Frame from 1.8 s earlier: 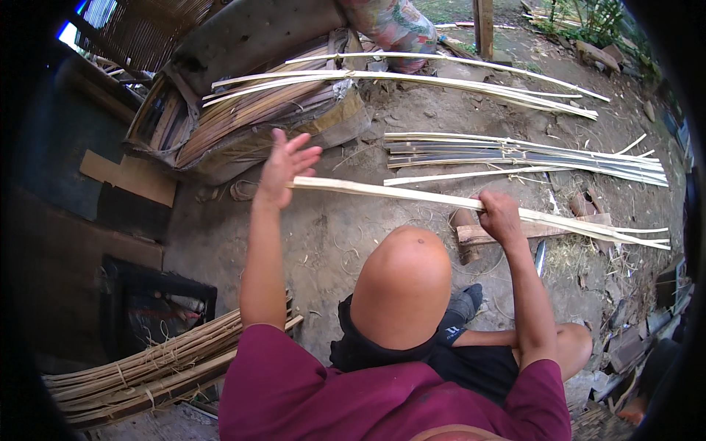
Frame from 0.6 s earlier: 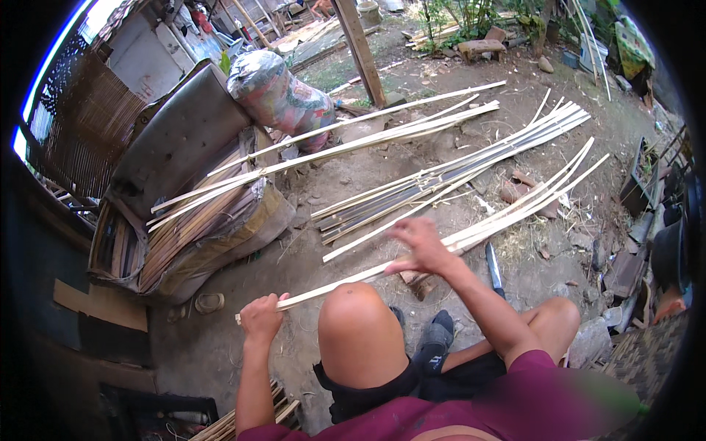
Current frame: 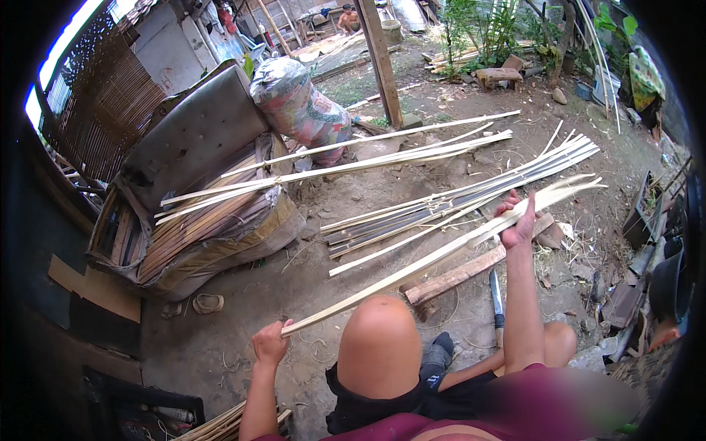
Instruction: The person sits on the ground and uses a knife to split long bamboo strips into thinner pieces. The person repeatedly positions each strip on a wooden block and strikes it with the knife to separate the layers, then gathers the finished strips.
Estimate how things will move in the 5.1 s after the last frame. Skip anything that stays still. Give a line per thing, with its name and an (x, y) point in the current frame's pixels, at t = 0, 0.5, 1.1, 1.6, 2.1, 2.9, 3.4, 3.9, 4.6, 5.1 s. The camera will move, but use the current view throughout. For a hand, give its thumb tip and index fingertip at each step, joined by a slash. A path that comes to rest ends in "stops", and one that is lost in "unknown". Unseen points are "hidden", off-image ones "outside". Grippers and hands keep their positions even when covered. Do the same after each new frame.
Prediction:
bundle of pale bamboo strips: (458, 245) (454, 280) (447, 289) (473, 266) (465, 279) (454, 262) (454, 256) (451, 253) (432, 258) (433, 255)
thin bamboo tie: hidden hidden hidden hidden hidden (455, 318) (460, 320) (453, 284) (406, 286) (381, 286)
left hand: (291, 323)/(280, 334) (286, 327)/(276, 337) (361, 275)/(356, 252) (437, 297)/(425, 307) (424, 296)/(417, 308) (420, 275)/(413, 284) (419, 268)/(415, 276) (416, 264)/(413, 272) (417, 263)/(415, 266) (423, 260)/(420, 262)
right hand: (535, 199)/(515, 197) (499, 243)/(491, 251) (499, 252)/(491, 261) (528, 221)/(520, 232) (520, 239)/(511, 244) (463, 302)/(461, 297) (463, 311)/(467, 310) (452, 285)/(451, 287) (383, 277)/(393, 273) (388, 292)/(399, 279)

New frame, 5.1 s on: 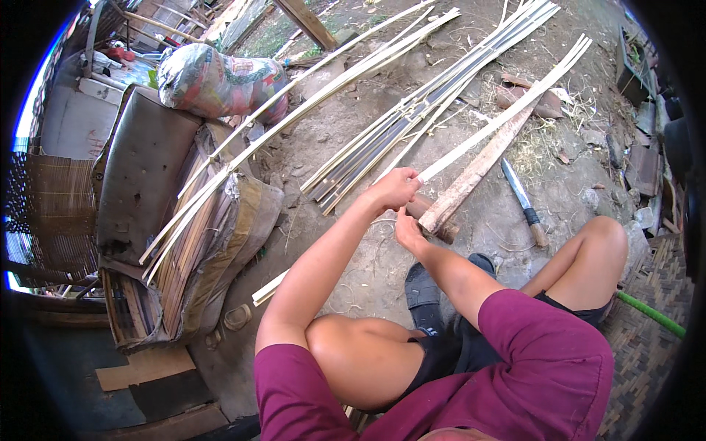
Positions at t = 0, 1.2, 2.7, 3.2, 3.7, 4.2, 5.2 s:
bundle of pale bamboo strips: (430, 171) (445, 178) (463, 192) (451, 193) (453, 190) (456, 193) (449, 189)
thin bamboo tie: (388, 219) (467, 195) (445, 200) (448, 215) (448, 213) (454, 206) (437, 219)
left hand: (422, 181)/(419, 183) (429, 192)/(426, 205) (445, 213)/(445, 218) (437, 205)/(435, 214) (444, 204)/(440, 211) (448, 203)/(445, 211) (441, 199)/(439, 205)
right hand: (398, 222)/(404, 203) (481, 194)/(482, 192) (445, 210)/(446, 193) (469, 199)/(465, 199) (453, 223)/(452, 222) (469, 206)/(470, 207) (445, 218)/(445, 230)

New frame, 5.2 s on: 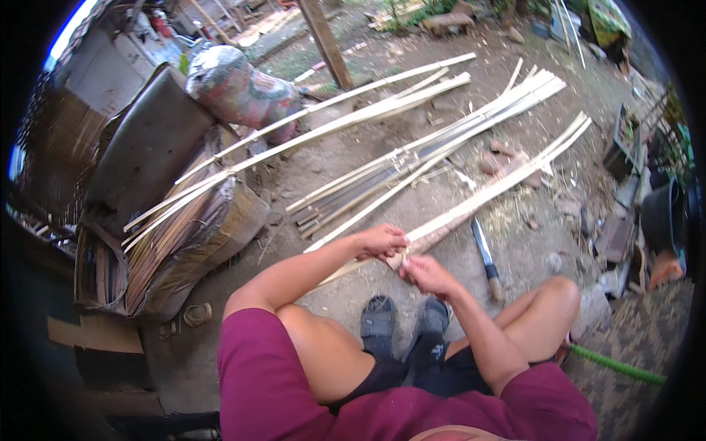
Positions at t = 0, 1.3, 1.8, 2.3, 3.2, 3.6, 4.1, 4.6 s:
bundle of pale bamboo strips: (419, 233) (453, 224) (453, 226) (453, 222) (448, 219) (443, 224) (449, 223) (446, 219)
thin bamboo tie: (404, 257) (428, 251) (441, 239) (433, 240) (418, 247) (414, 248) (413, 250) (401, 252)
left hand: (411, 241)/(408, 245) (448, 228)/(445, 223) (451, 233)/(445, 220) (455, 223)/(450, 217) (427, 223)/(431, 228) (427, 222)/(428, 227) (423, 223)/(424, 227) (417, 222)/(417, 224)
right hand: (412, 257)/(410, 268) (418, 250)/(410, 247) (437, 241)/(433, 242) (438, 241)/(438, 241) (432, 241)/(430, 236) (430, 240)/(430, 238) (450, 222)/(446, 227) (444, 219)/(441, 224)

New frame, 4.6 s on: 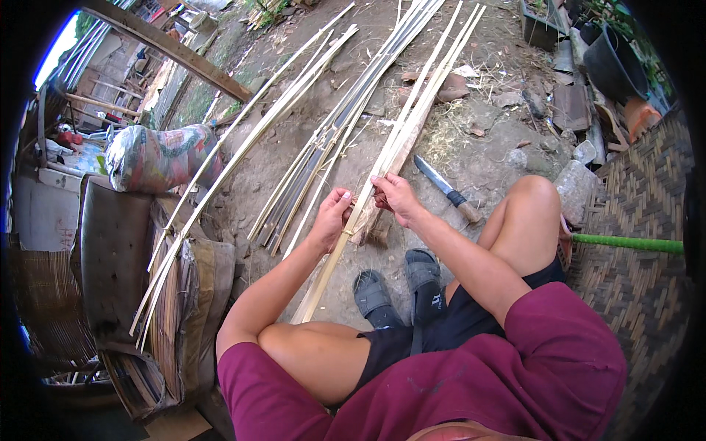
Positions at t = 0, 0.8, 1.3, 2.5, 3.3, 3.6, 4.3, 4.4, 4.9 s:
bundle of pale bamboo strips: (375, 176) (388, 175) (378, 186) (212, 202) (220, 226) (184, 222) stops
left hand: (348, 194)/(350, 195) (346, 199)/(350, 202) (365, 229)/(354, 208) (209, 242)/(203, 244) (214, 259)/(206, 256) (176, 252)/(164, 241) (270, 232)/(264, 216) (292, 219)/(287, 201) (454, 258)/(438, 245)
right hand: (372, 177)/(373, 183) (367, 178)/(369, 183) (365, 186)/(370, 188) (335, 226)/(334, 219) (339, 231)/(338, 223) (341, 233)/(340, 224) (344, 238)/(345, 228) (343, 242)/(346, 232) (387, 262)/(384, 250)

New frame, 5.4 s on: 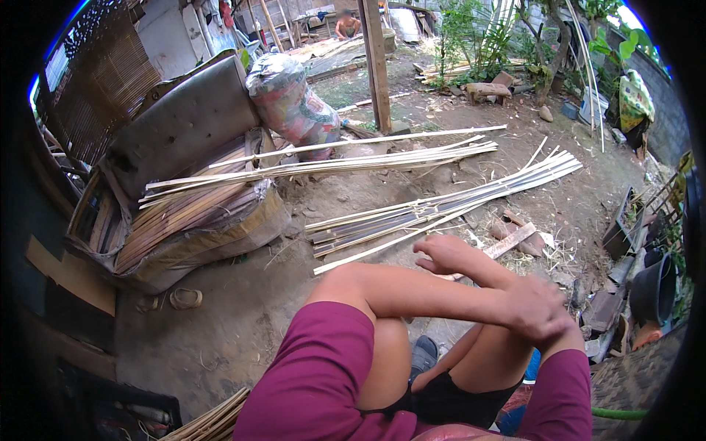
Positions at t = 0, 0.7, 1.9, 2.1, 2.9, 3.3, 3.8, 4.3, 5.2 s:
left hand: (564, 322)/(552, 303) (509, 225)/(494, 231) (460, 282)/(456, 276) (461, 286)/(458, 280) (469, 296)/(468, 290) (468, 301)/(468, 294) (472, 308)/(473, 301) (472, 308)/(475, 300) (430, 264)/(431, 254)
right hand: (422, 264)/(421, 252) (470, 228)/(468, 222) (425, 257)/(431, 261) (438, 259)/(441, 262) (433, 268)/(441, 270) (431, 267)/(436, 275) (428, 269)/(438, 272) (429, 270)/(432, 276) (550, 284)/(550, 278)

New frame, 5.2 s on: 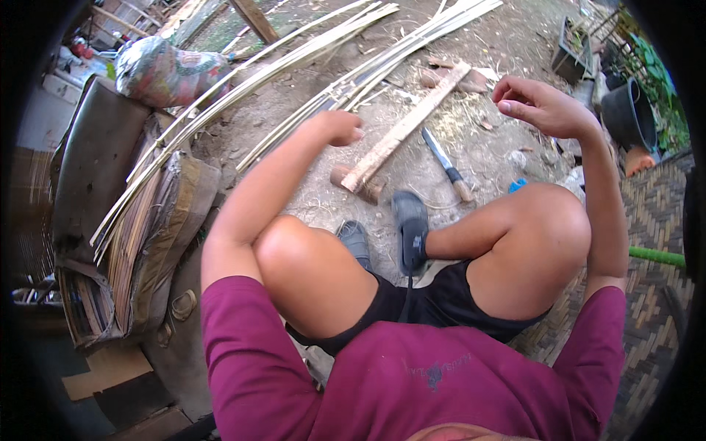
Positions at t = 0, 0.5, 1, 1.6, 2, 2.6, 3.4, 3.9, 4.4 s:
knife: (447, 164) (447, 164) (440, 160) (441, 160) (441, 160) (441, 145) (444, 159) (445, 167) (445, 167)
dark-skinned bamboo strip bundle: hidden hidden (324, 108) (340, 68) (333, 49) (389, 100) (402, 145) (399, 143) (389, 141)
left hand: (360, 139)/(359, 128) (288, 107)/(284, 101) (296, 149)/(292, 147) (270, 123)/(267, 116) (275, 103)/(273, 115) (341, 161)/(339, 168) (327, 234)/(321, 246) (369, 170)/(366, 170) (357, 166)/(358, 167)
right hand: (501, 107)/(499, 103) (450, 176)/(458, 166) (451, 188)/(463, 178) (447, 188)/(458, 180) (447, 186)/(459, 179) (445, 171)/(454, 163) (413, 126)/(424, 130) (411, 115)/(417, 119) (412, 110)/(412, 112)

